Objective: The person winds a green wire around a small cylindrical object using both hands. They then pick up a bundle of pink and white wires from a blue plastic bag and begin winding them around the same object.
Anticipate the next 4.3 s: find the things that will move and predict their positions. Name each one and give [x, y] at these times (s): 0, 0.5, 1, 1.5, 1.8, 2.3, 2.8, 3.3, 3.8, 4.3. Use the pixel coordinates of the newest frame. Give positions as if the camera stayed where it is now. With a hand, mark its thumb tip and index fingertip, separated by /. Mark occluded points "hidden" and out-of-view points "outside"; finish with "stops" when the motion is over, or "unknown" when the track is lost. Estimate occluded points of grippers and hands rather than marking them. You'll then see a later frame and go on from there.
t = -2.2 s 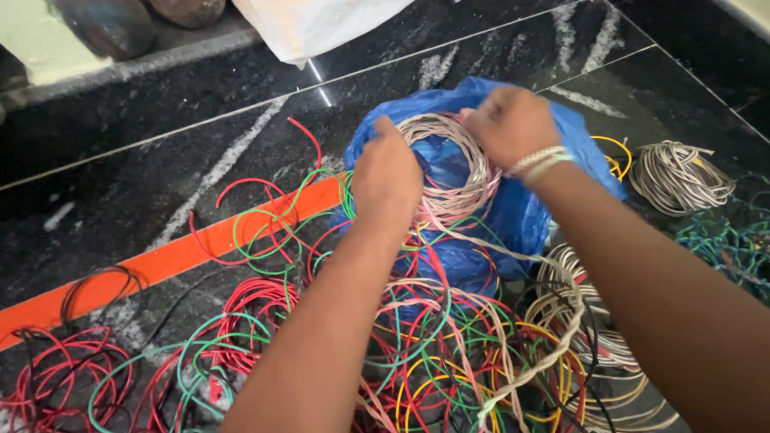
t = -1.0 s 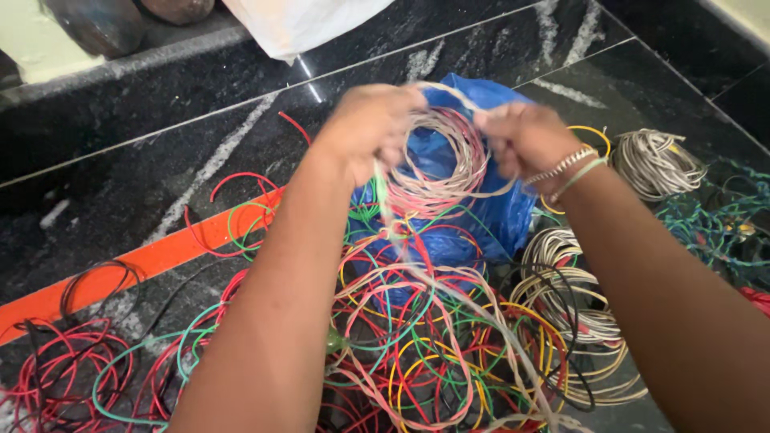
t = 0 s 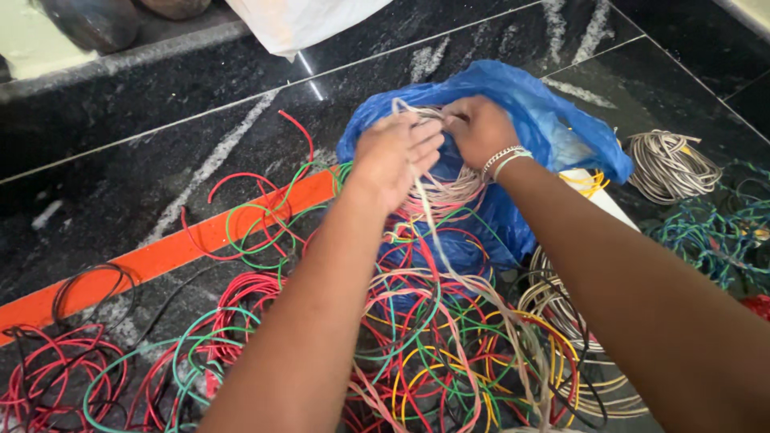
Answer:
pink and white twisted wire coil: [438, 171] [435, 164] [442, 160] [438, 158] [433, 157] [431, 154] [436, 157] [427, 156] [442, 158] [433, 161]
left hand: [408, 120]/[420, 116] [406, 119]/[418, 114] [403, 113]/[410, 113] [405, 119]/[410, 123] [385, 120]/[386, 103] [372, 122]/[366, 109] [418, 160]/[420, 135] [382, 85]/[393, 100] [388, 132]/[393, 126] [387, 148]/[384, 142]
right hand: [447, 118]/[447, 114] [455, 173]/[455, 141] [438, 276]/[451, 271] [440, 262]/[453, 238] [439, 207]/[435, 227] [593, 182]/[567, 163] [535, 149]/[531, 145] [458, 135]/[461, 129] [492, 123]/[491, 125] [471, 144]/[468, 122]

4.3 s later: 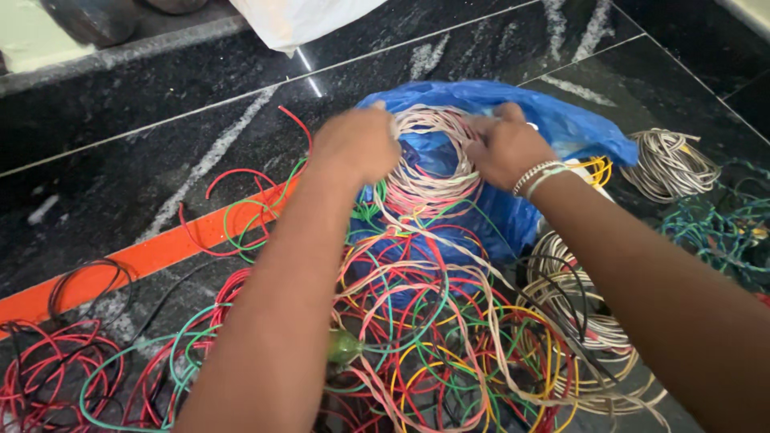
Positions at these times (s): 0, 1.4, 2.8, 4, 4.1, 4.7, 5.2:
pink and white twisted wire coil: [431, 161] [433, 159] [434, 162] [419, 146] [419, 149] [435, 158] [441, 156]
left hand: [384, 147]/[382, 141] [403, 161]/[410, 160] [381, 138]/[379, 137] [545, 190]/[502, 190] [563, 141]/[537, 154] [386, 137]/[385, 138] [411, 137]/[390, 121]
right hand: [469, 144]/[467, 121] [729, 278]/[708, 293] [464, 134]/[479, 134] [559, 155]/[562, 144] [554, 133]/[557, 132] [486, 146]/[488, 148] [474, 124]/[481, 109]

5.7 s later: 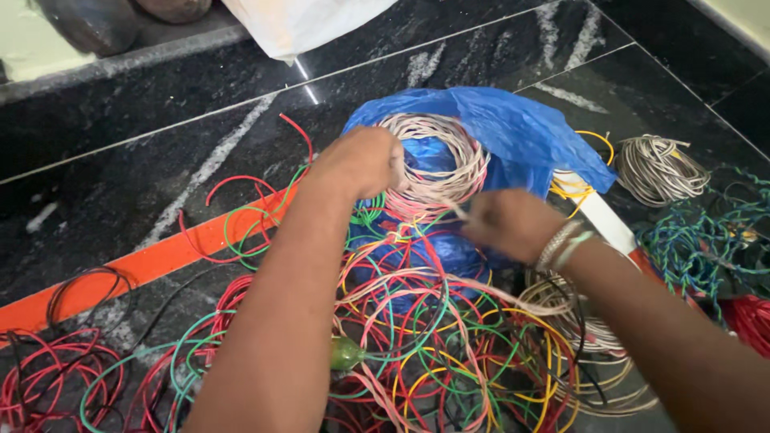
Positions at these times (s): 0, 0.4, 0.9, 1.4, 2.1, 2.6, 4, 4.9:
pink and white twisted wire coil: [433, 166] [436, 167] [433, 175] [436, 183] [424, 199] [426, 210] [429, 204] [437, 220]
left hand: [392, 188]/[390, 181] [425, 174]/[411, 169] [483, 116]/[474, 147] [510, 153]/[522, 179] [368, 298]/[359, 285] [270, 229]/[253, 211] [504, 405]/[484, 402] [521, 320]/[526, 359]
right hand: [468, 233]/[481, 231] [652, 189]/[632, 179] [561, 115]/[589, 107] [553, 215]/[543, 198] [529, 275]/[507, 272] [664, 272]/[613, 280] outside [605, 304]/[556, 261]

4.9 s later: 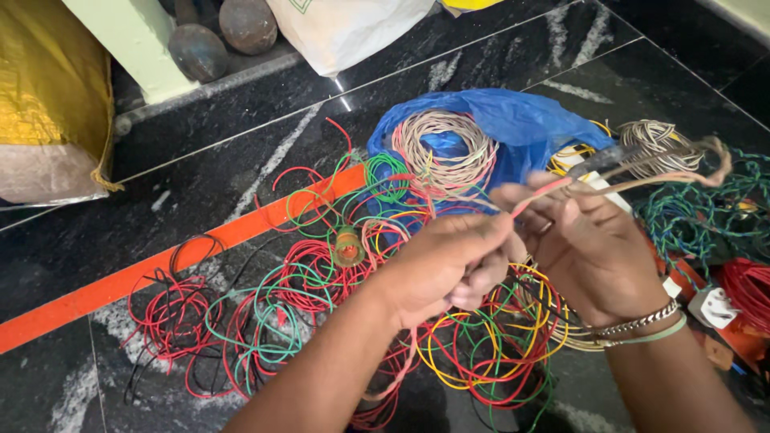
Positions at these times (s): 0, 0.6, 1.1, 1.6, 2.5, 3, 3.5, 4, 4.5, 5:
pink and white twisted wire coil: [444, 158] [449, 159] [443, 155] [440, 152] [459, 152] [457, 150] [453, 149] [448, 147] [446, 146] [447, 140]
left hand: [506, 224]/[513, 256] [477, 269]/[498, 211] [318, 194]/[331, 187] [531, 330]/[507, 225] [361, 149]/[411, 189] [370, 146]/[377, 125] [407, 181]/[411, 166] [434, 194]/[443, 183] [456, 194]/[448, 178] [446, 191]/[441, 178]
right hand: [570, 210]/[537, 185] [486, 238]/[477, 247] [587, 180]/[582, 190] [715, 149]/[687, 169] [668, 190]/[656, 152] [486, 265]/[476, 242] [489, 246]/[472, 225] [494, 145]/[493, 139] [494, 121]/[494, 112] [484, 113]/[496, 96]

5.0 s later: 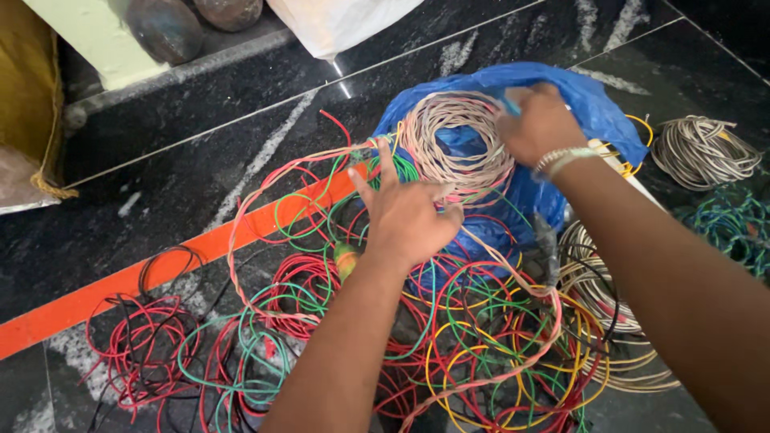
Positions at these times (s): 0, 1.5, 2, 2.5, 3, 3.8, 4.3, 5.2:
pink and white twisted wire coil: [457, 147] [456, 149] [453, 155] [448, 159] [456, 150] [456, 154] [459, 152] [464, 154]
left hand: [458, 211]/[451, 193] [486, 184]/[486, 194] [421, 144]/[428, 144] [381, 161]/[389, 156] [414, 159]/[414, 147] [414, 179]/[427, 183] [416, 158]/[428, 170] [419, 158]/[416, 133]
right hand: [498, 115]/[511, 95] [529, 112]/[549, 125] [507, 150]/[491, 157] [476, 183]/[467, 192] [508, 128]/[514, 136] [534, 115]/[545, 72] [507, 123]/[513, 97] [523, 167]/[521, 163]

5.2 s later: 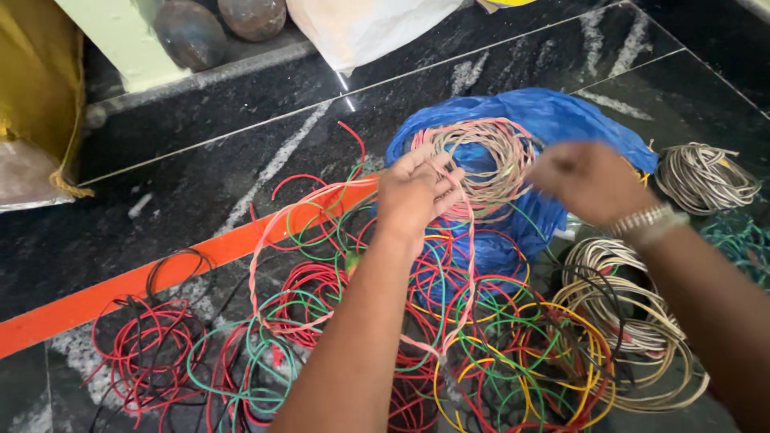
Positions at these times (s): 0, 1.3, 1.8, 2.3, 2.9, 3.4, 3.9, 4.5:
left hand: [432, 170]/[429, 146] [453, 332]/[433, 319] [427, 110]/[461, 131] [431, 175]/[437, 187] [504, 260]/[503, 291] [415, 183]/[431, 189] [443, 158]/[461, 162] [407, 138]/[431, 154]
right hand: [534, 184]/[531, 180] [637, 84]/[633, 76] [509, 128]/[503, 130] [509, 167]/[512, 146] [479, 145]/[467, 133] [476, 127]/[488, 99] [436, 286]/[421, 274] [710, 356]/[607, 321]

